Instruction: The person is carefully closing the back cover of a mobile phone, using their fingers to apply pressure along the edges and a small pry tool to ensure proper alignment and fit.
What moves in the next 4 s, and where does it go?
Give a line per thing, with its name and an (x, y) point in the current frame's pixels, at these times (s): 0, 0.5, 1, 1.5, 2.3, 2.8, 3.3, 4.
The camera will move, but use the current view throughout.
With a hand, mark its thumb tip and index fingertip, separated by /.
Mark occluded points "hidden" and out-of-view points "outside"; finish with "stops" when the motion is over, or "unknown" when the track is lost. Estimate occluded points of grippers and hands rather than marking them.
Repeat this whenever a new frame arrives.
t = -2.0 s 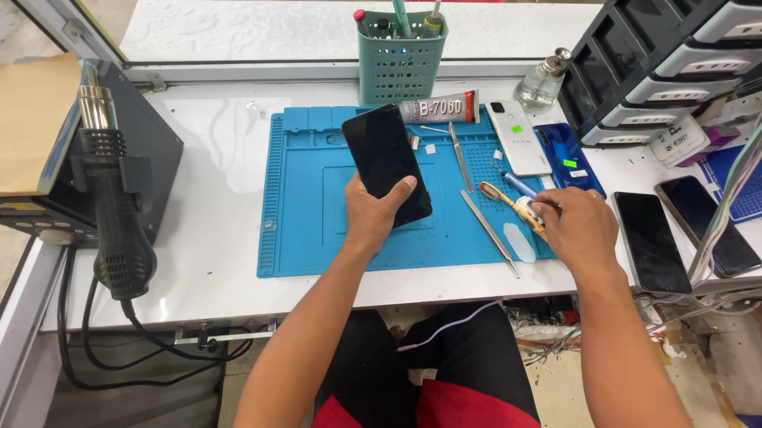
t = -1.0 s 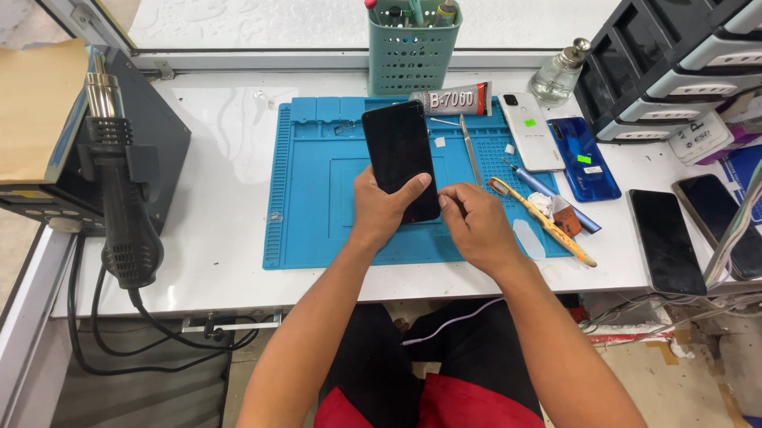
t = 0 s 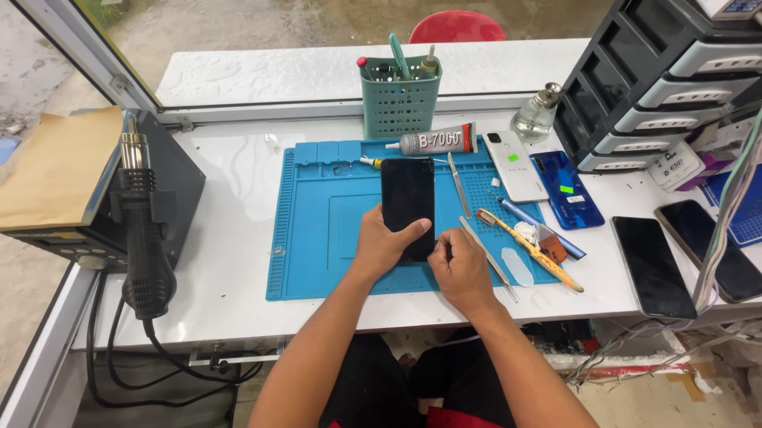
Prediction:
black smartphone: (408, 208) (408, 209) (403, 206) (404, 206) (405, 209) (400, 206) (371, 197) (381, 197)
small black SIM tray: hidden hidden hidden hidden (441, 243) (442, 239) (439, 225) (441, 190)
left hand: (434, 220)/(413, 217) (433, 218)/(412, 215) (428, 215)/(408, 214) (429, 216)/(411, 215) (429, 217)/(410, 217) (426, 212)/(408, 214) (394, 192)/(383, 199) (404, 197)/(391, 201)
right hand: (440, 245)/(440, 249) (443, 241)/(441, 246) (439, 241)/(433, 232) (441, 239)/(433, 233) (453, 240)/(434, 232) (461, 238)/(439, 227) (453, 230)/(449, 222) (448, 197)/(444, 190)

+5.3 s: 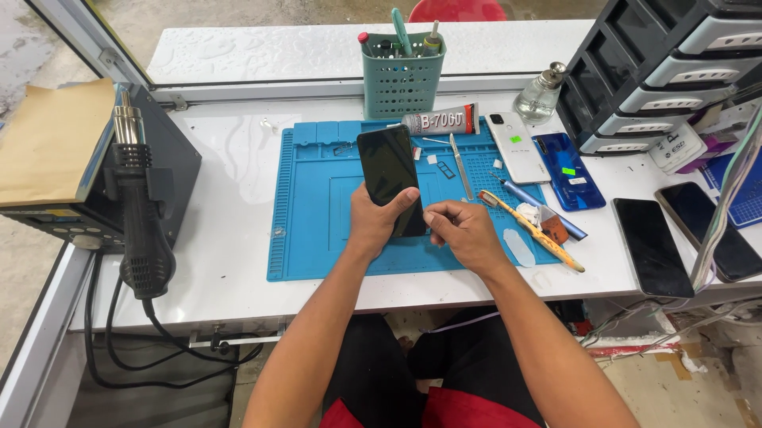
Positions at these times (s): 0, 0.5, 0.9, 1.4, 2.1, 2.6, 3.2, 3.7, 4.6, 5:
black smartphone: (392, 180) (391, 180) (392, 181) (395, 182) (399, 188) (406, 195) (413, 199) (416, 203) (418, 206) (422, 212)
left hand: (418, 188)/(398, 191) (420, 187)/(400, 191) (421, 188)/(403, 189) (424, 188)/(402, 192) (432, 191)/(407, 196) (434, 204)/(412, 202) (437, 214)/(422, 204) (443, 221)/(427, 210) (441, 226)/(428, 213) (440, 232)/(428, 218)
right hand: (427, 215)/(420, 217) (428, 212)/(421, 213) (429, 212)/(421, 212) (429, 211)/(422, 213) (429, 202)/(422, 196) (434, 202)/(432, 174) (439, 197)/(440, 163) (441, 195)/(452, 142) (451, 175)/(453, 146) (460, 172)/(458, 156)

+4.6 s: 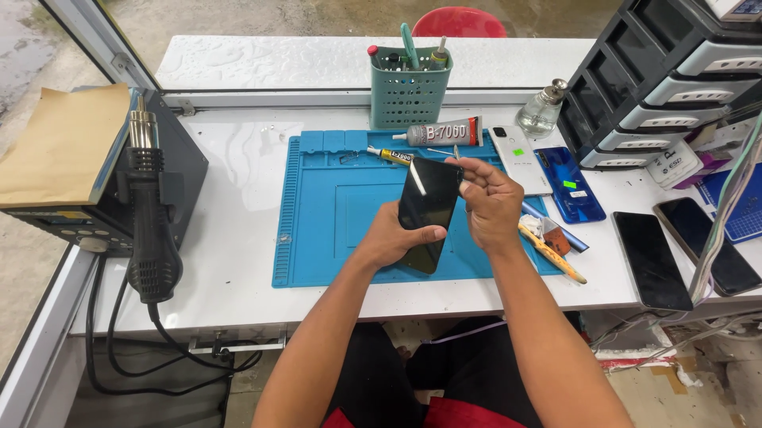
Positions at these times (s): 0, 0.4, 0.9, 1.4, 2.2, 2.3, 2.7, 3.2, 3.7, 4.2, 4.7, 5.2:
black smartphone: (426, 214) (431, 220) (436, 232) (439, 241) (413, 188) (401, 187) (376, 196) (381, 199) (383, 199) (381, 204) (385, 205) (396, 214)
left hand: (450, 234)/(436, 220) (449, 240)/(436, 226) (451, 262)/(435, 244) (448, 265)/(434, 248) (391, 173)/(387, 177) (380, 169)/(380, 172) (360, 163)/(364, 174) (366, 165)/(363, 173) (375, 165)/(370, 174) (383, 171)/(373, 176) (398, 174)/(384, 184) (410, 185)/(396, 191)
right hand: (459, 184)/(462, 156) (468, 181)/(467, 166) (485, 208)/(467, 181) (491, 226)/(466, 204) (447, 225)/(454, 192) (427, 229)/(437, 196) (405, 236)/(410, 207) (412, 233)/(422, 194) (424, 224)/(422, 198) (427, 233)/(423, 218) (424, 249)/(420, 232) (426, 257)/(412, 226)

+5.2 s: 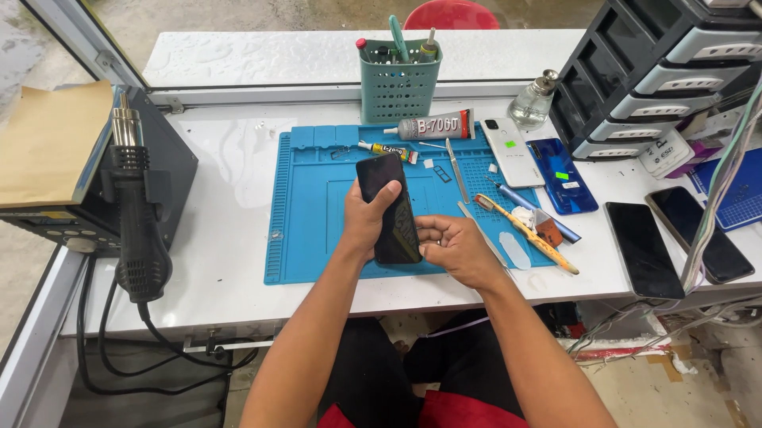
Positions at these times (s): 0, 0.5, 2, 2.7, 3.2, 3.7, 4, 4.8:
black smartphone: (388, 208) (391, 210) (397, 218) (402, 223) (404, 225) (407, 233) (389, 206) (412, 174)
left hand: (402, 179)/(388, 185) (398, 178)/(391, 183) (410, 185)/(402, 188) (419, 192)/(410, 191) (424, 194)/(411, 196) (436, 208)/(419, 205) (394, 173)/(387, 187) (426, 201)/(405, 168)
right hand: (419, 252)/(405, 220) (415, 245)/(400, 220) (421, 217)/(415, 171) (426, 200)/(420, 148) (432, 186)/(421, 162) (440, 186)/(430, 172) (423, 186)/(416, 177) (425, 211)/(418, 183)

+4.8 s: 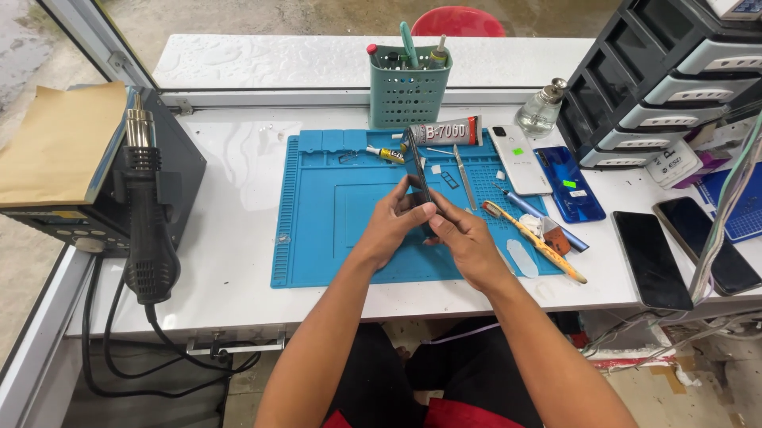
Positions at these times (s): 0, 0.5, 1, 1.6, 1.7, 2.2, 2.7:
black smartphone: (420, 178) (420, 191) (413, 201) (421, 203) (422, 203) (425, 206) (440, 202)
left hand: (434, 206)/(413, 172) (435, 220)/(422, 181) (423, 230)/(436, 200) (420, 233)/(436, 204) (420, 234)/(437, 205) (426, 232)/(440, 211) (435, 233)/(429, 180)
right hand: (433, 215)/(426, 187) (437, 225)/(430, 195) (426, 235)/(420, 202) (422, 251)/(427, 204) (422, 253)/(428, 204) (428, 255)/(437, 205) (434, 255)/(436, 219)

